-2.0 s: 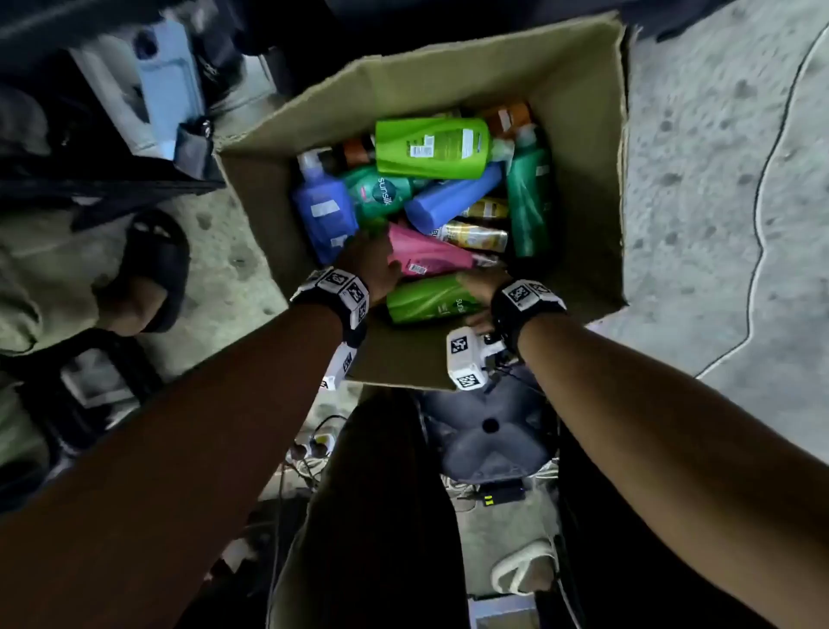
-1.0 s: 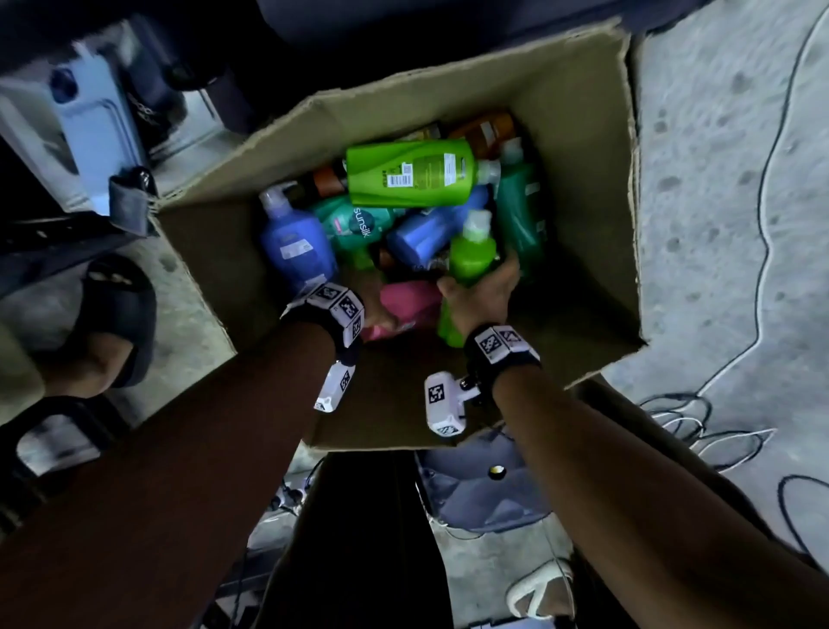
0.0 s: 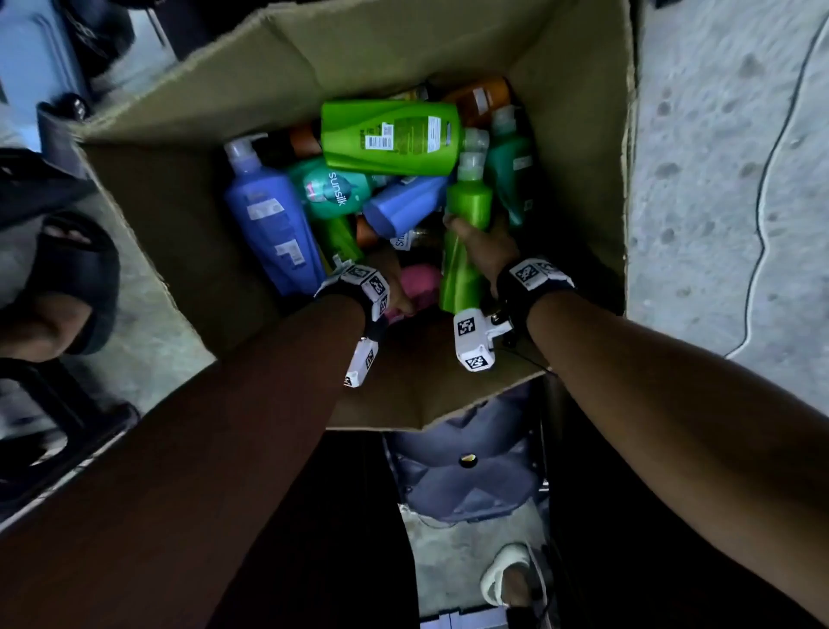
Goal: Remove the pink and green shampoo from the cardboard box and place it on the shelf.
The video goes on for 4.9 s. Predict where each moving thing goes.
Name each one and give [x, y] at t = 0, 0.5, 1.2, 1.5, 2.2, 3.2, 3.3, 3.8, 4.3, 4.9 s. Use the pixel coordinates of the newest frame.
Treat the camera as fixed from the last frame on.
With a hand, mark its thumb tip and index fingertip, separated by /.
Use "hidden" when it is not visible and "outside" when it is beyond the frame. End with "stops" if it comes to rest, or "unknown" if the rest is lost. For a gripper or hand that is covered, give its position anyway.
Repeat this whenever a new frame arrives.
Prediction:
pink pump shampoo bottle: [413, 287] [365, 298] [308, 491] outside hidden hidden hidden hidden hidden hidden
green pump shampoo bottle: [466, 237] [473, 251] [521, 453] outside hidden hidden hidden hidden hidden hidden
left hand: [414, 312]/[386, 266] [380, 330]/[342, 281] [366, 487]/[265, 429] outside/[202, 612] unknown
right hand: [447, 217]/[483, 209] [437, 224]/[451, 221] [467, 423]/[469, 405] outside/[515, 561] unknown

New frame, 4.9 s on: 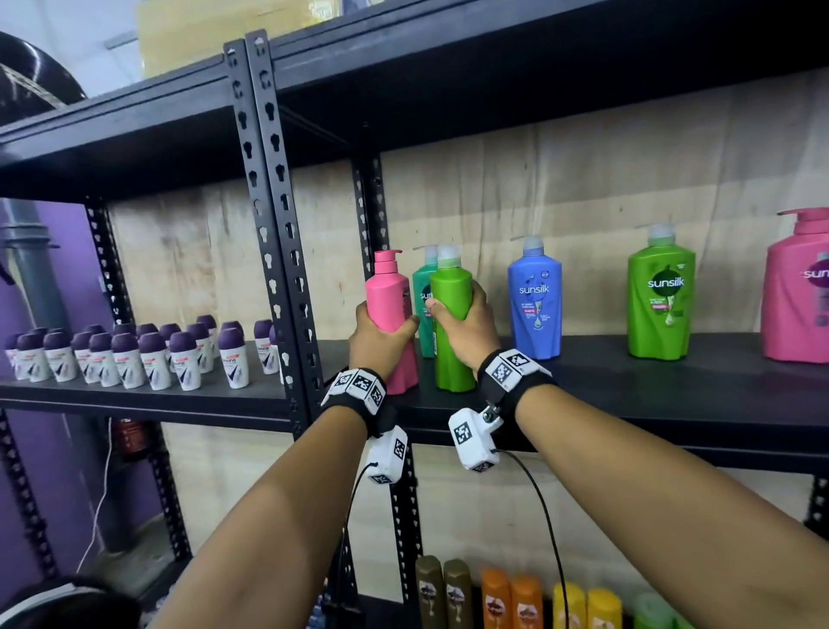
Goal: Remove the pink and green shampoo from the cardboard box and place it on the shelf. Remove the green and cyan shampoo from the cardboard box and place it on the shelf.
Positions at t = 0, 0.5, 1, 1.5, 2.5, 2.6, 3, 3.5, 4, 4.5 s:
left hand: [415, 315]/[380, 307] [405, 351]/[379, 336] [406, 389]/[405, 381] [460, 540]/[456, 545] outside outside outside outside outside outside
right hand: [427, 300]/[461, 280] [442, 327]/[473, 295] [465, 396]/[458, 399] [510, 548]/[511, 562] outside outside outside outside outside outside

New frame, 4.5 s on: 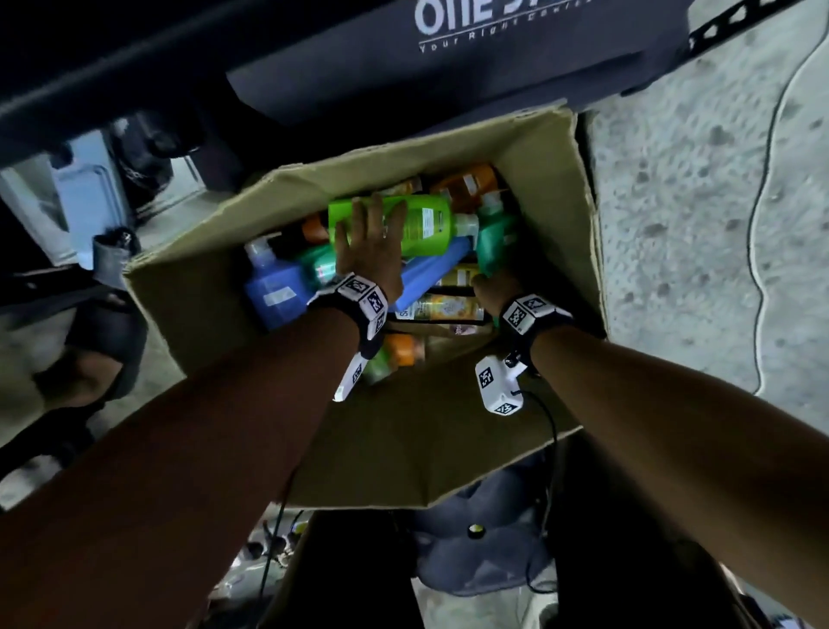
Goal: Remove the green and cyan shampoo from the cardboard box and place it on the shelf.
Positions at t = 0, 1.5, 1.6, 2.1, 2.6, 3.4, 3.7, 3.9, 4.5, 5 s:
green pump shampoo bottle: [395, 226] [380, 367] [376, 394] [338, 609] hidden hidden hidden hidden hidden hidden
cyan pump shampoo bottle: [497, 243] [507, 315] [520, 341] [580, 534] hidden hidden hidden hidden hidden hidden
left hand: [396, 270]/[398, 202] [431, 401]/[364, 347] [420, 422]/[349, 367] [412, 624]/[314, 516] unknown
right hand: [477, 277]/[488, 272] [471, 324]/[510, 275] [475, 349]/[518, 295] [514, 514]/[555, 432] unknown

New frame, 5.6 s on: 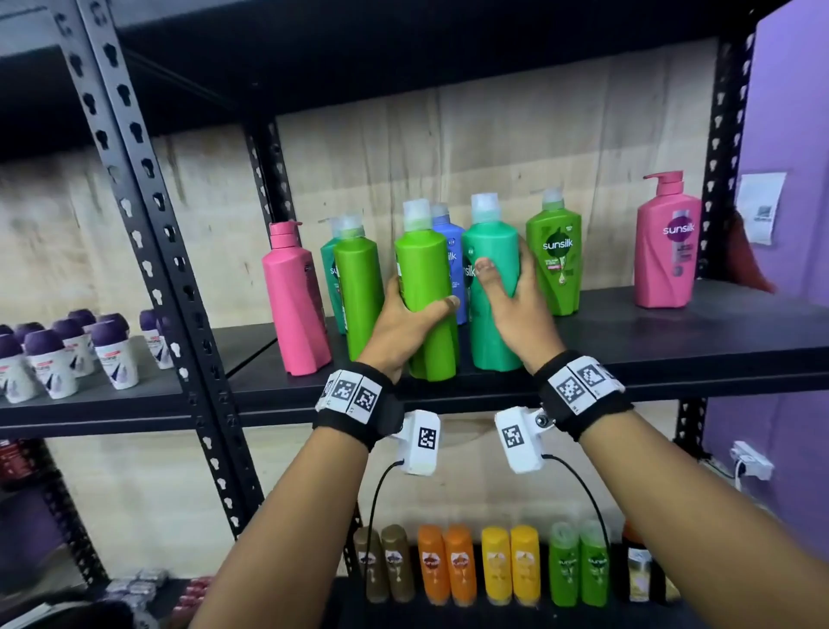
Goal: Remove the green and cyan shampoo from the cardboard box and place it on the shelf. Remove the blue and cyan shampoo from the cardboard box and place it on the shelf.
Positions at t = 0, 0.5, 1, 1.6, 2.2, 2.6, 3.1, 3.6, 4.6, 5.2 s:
cyan pump shampoo bottle: [494, 289] [480, 279] [480, 278] [481, 279] [481, 279] [481, 279] hidden hidden hidden hidden
left hand: [457, 299]/[424, 275] [456, 290]/[409, 270] [445, 311]/[414, 289] [436, 383]/[439, 377] [458, 586]/[445, 599] outside outside outside outside outside
right hand: [484, 258]/[508, 235] [464, 254]/[493, 238] [475, 287]/[501, 254] [469, 392]/[469, 392] [492, 588]/[497, 601] outside outside outside outside outside

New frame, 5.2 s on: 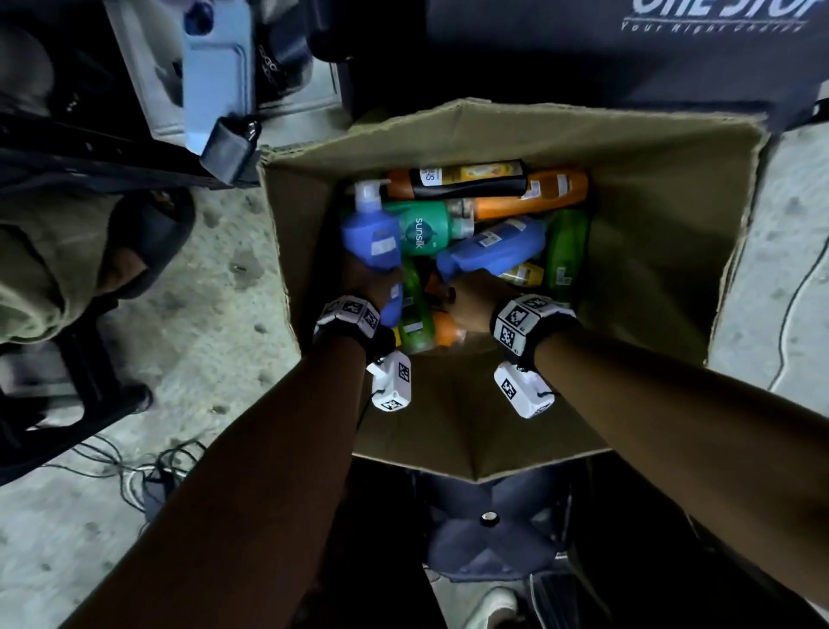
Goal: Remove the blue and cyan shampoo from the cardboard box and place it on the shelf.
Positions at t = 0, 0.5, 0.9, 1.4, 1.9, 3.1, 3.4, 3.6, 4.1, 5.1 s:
blue pump shampoo bottle: [373, 253] [359, 259] [364, 258] [359, 257] [366, 259] [413, 431] [424, 515] [443, 617] hidden hidden
cyan pump shampoo bottle: [418, 227] [409, 226] [409, 225] [404, 201] [430, 210] [590, 459] [631, 536] outside hidden hidden
left hand: [402, 269]/[370, 251] [390, 280]/[349, 259] [399, 277]/[354, 258] [392, 273]/[346, 259] [403, 267]/[354, 263] [460, 440]/[395, 396] [480, 519]/[397, 446] [513, 620]/[413, 528] unknown
right hand: [443, 290]/[450, 301] [425, 242]/[465, 213] [411, 244]/[448, 208] [401, 198]/[442, 179] [426, 224]/[463, 178] [582, 395]/[562, 374] [617, 500]/[596, 411] [708, 597]/[652, 477] unknown

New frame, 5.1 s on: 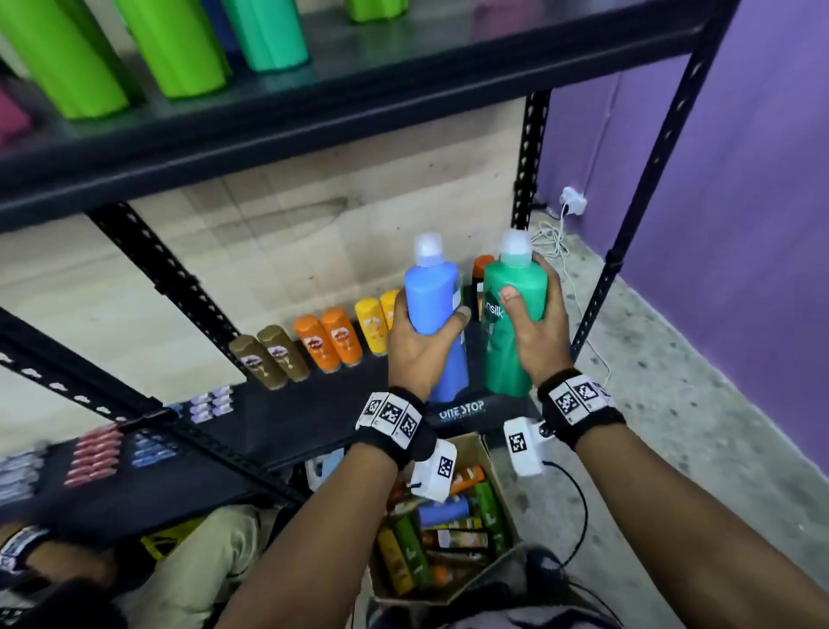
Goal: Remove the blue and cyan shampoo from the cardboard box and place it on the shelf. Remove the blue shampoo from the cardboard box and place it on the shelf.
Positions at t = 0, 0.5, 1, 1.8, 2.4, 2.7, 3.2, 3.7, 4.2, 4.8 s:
blue pump shampoo bottle: [437, 322] [435, 148] outside outside outside outside outside outside outside hidden
cyan pump shampoo bottle: [512, 320] [585, 135] outside outside outside outside outside outside outside hidden
left hand: [463, 311]/[433, 289] [477, 128]/[437, 89] outside outside outside outside outside [361, 2]/[364, 3] [405, 240]/[393, 254] [403, 392]/[387, 398]
right hand: [505, 289]/[526, 260] [605, 51]/outside outside outside outside outside outside outside [444, 252]/[439, 259] [447, 404]/[455, 415]

